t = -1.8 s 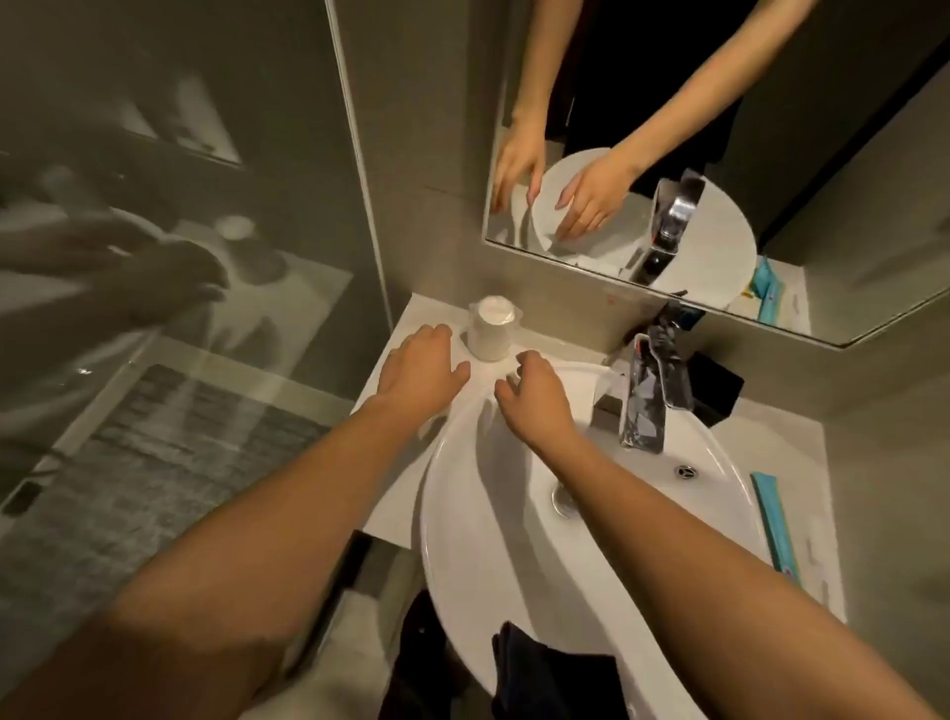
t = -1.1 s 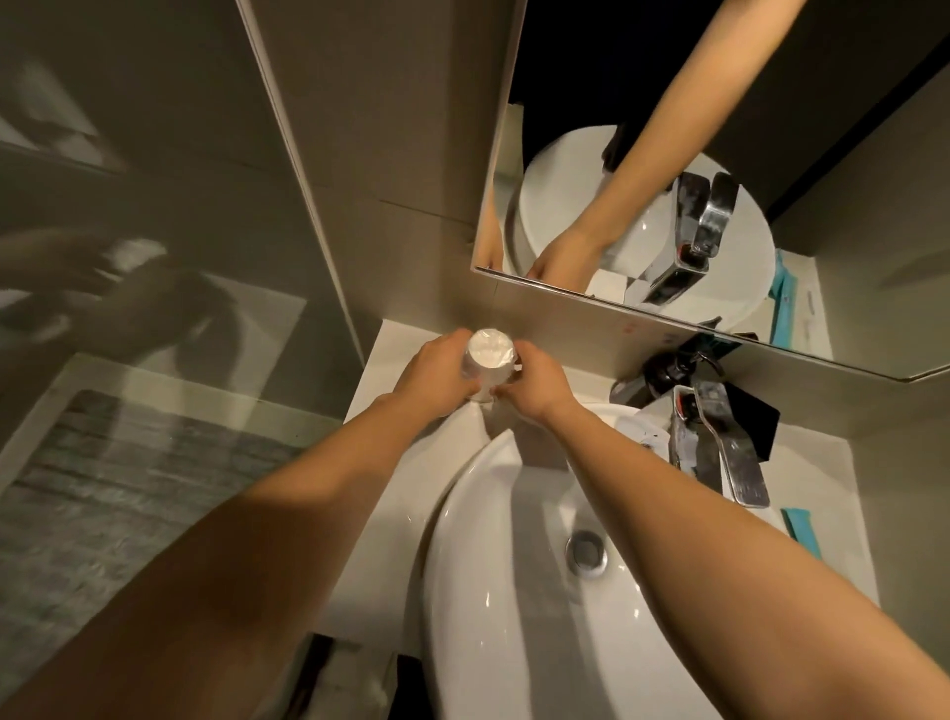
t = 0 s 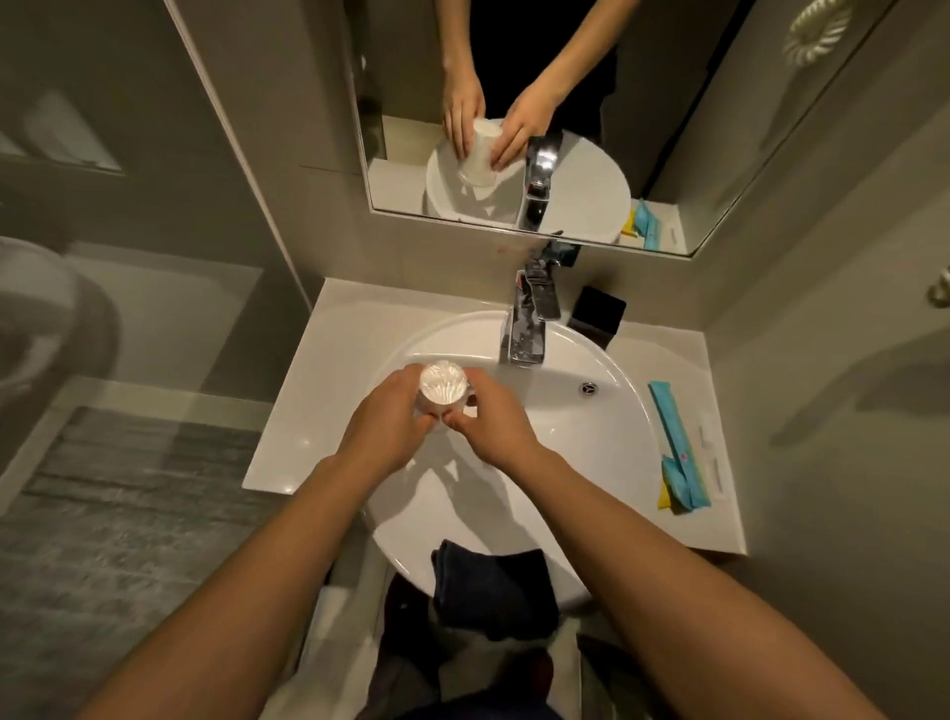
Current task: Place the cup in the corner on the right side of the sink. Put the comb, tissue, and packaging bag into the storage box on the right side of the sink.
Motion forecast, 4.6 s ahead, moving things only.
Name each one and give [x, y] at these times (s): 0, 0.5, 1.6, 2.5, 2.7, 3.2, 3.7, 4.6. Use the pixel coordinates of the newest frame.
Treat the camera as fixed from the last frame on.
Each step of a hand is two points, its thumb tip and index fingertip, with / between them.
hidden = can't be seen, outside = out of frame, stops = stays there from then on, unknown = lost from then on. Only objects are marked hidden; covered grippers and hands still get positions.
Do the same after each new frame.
white plastic-wrapped cup: [442, 389] [603, 420] [712, 330] [702, 328] stops
long teal packet: [678, 442] [678, 442] [678, 442] [678, 442] [678, 442] [678, 442] [672, 438] [614, 251]
left hand: [440, 414]/[433, 372] [593, 447]/[590, 400] [703, 344]/[696, 323] [687, 348]/[677, 315] [666, 367]/[653, 335] [605, 374]/[560, 326] stops
right hand: [445, 417]/[450, 376] [600, 448]/[607, 406] [705, 352]/[715, 331] [707, 375]/[720, 352] [699, 398]/[706, 382] [692, 436]/[699, 424] [672, 442]/[693, 441] [620, 269]/[620, 270]

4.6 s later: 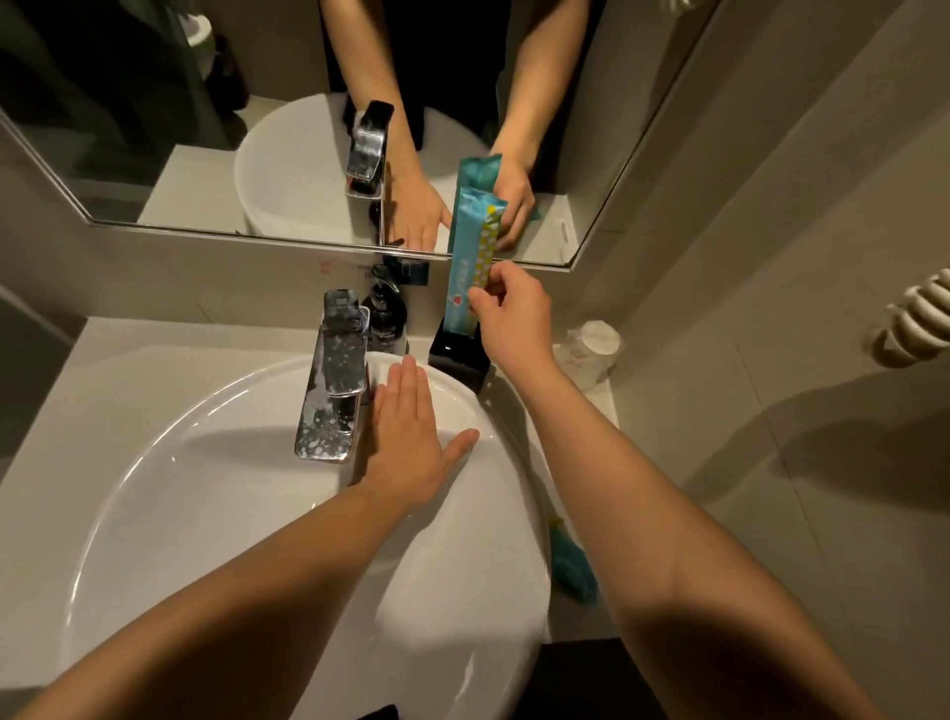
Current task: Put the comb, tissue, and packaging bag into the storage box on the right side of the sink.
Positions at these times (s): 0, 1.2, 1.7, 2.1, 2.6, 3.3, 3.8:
long teal packet: [471, 264] [462, 291] stops
long translucent white packet: [624, 494] [624, 494] [614, 494] [604, 483] [541, 278] [474, 301] [474, 293]
right hand: [476, 289]/[477, 291] [616, 499]/[621, 500] [619, 522]/[616, 514] [613, 512]/[607, 514] [522, 321]/[520, 322] [478, 334]/[478, 335] [577, 447]/[574, 444]

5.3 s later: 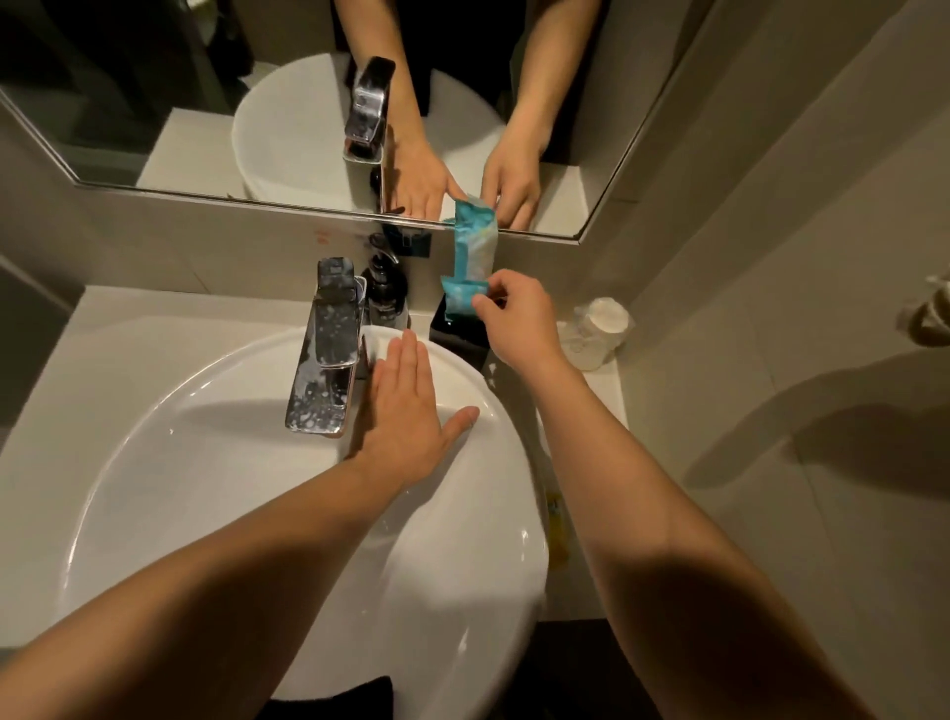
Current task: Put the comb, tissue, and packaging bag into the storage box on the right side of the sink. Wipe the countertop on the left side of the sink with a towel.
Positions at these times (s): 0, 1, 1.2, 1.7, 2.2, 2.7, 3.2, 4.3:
small teal packet: [463, 295] [468, 328] stops
small yellow packet: [555, 526] [555, 526] [554, 532] [556, 365] [455, 310] [470, 338] stops
dark navy towel: [338, 702] [338, 702] [338, 702] [338, 702] [338, 702] [338, 702] [338, 702] outside
left hand: [473, 402]/[414, 337] [473, 407]/[415, 343] [474, 409]/[418, 342] [476, 407]/[421, 339] [474, 399]/[414, 335] [472, 401]/[415, 338] [461, 436]/[428, 374] [263, 713]/[253, 695]
right hand: [476, 296]/[476, 299] [567, 520]/[580, 526] [548, 532]/[571, 540] [563, 375]/[570, 378] [472, 320]/[473, 324] [491, 322]/[498, 312] [470, 464]/[498, 415] [385, 709]/[397, 704]

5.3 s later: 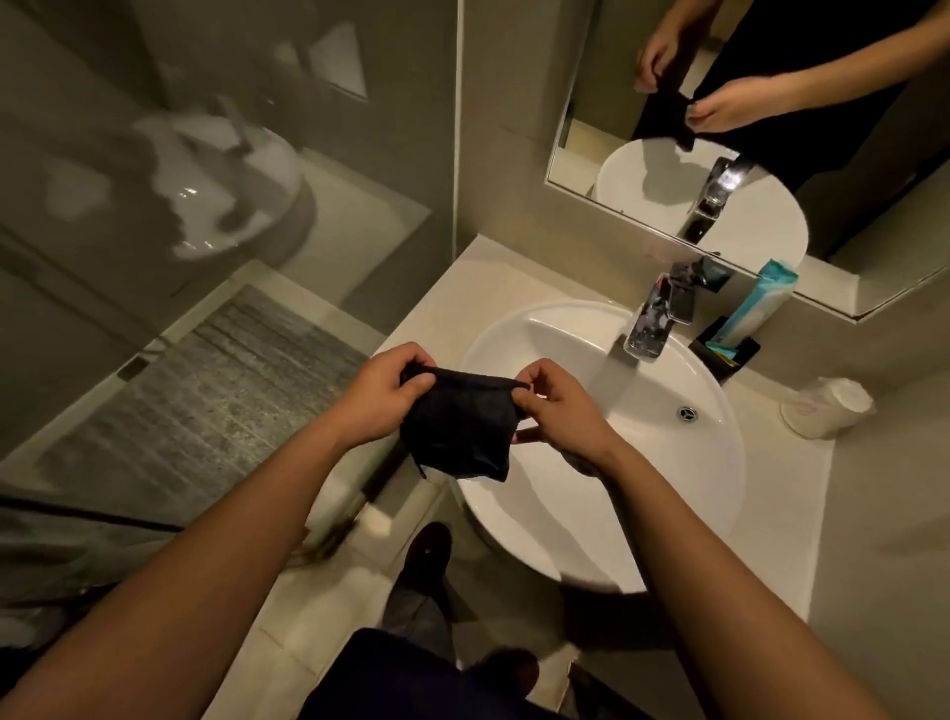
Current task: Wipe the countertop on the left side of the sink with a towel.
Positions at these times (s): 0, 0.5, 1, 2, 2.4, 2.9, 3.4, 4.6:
dark navy towel: [460, 422] [440, 276] [479, 246] [481, 263] [452, 293] [398, 357] [394, 334] [488, 298]
left hand: [428, 378]/[433, 376] [415, 241]/[419, 242] [475, 212]/[473, 201] [501, 274]/[498, 251] [466, 304]/[464, 279] [409, 371]/[411, 349] [386, 327]/[405, 321] [493, 311]/[503, 295]
right hand: [518, 391]/[519, 393] [491, 258]/[490, 256] [526, 234]/[530, 233] [547, 289]/[572, 278] [549, 293]/[571, 284] [549, 295]/[569, 290] [549, 295]/[567, 295] [551, 297]/[568, 300]

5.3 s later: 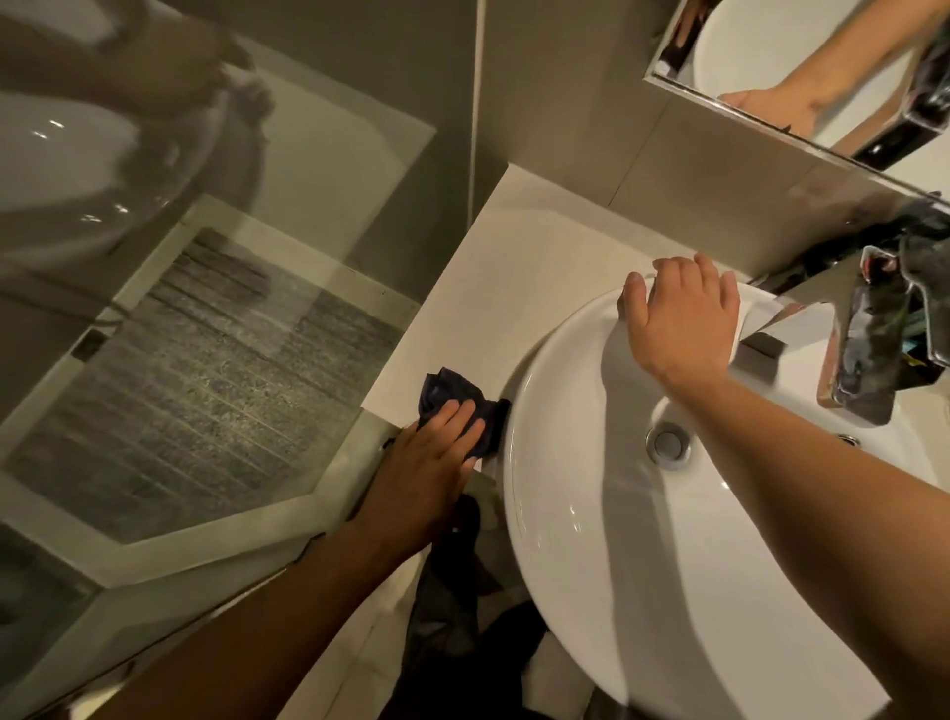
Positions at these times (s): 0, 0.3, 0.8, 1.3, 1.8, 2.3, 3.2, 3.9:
dark navy towel: [457, 420] [436, 464] [571, 216] [624, 243] [552, 289] [476, 388] [511, 622] outside
left hand: [469, 459]/[476, 422] [427, 453]/[446, 458] [562, 198]/[592, 209] [632, 275]/[645, 250] [559, 321]/[580, 295] [483, 427]/[498, 394] [488, 630]/[509, 577] outside/[762, 630]
right hand: [644, 278]/[665, 274] [642, 280]/[662, 278] [638, 280]/[655, 281] [638, 281]/[663, 280] [643, 279]/[661, 281] [644, 277]/[665, 254] [565, 605]/[553, 667] outside

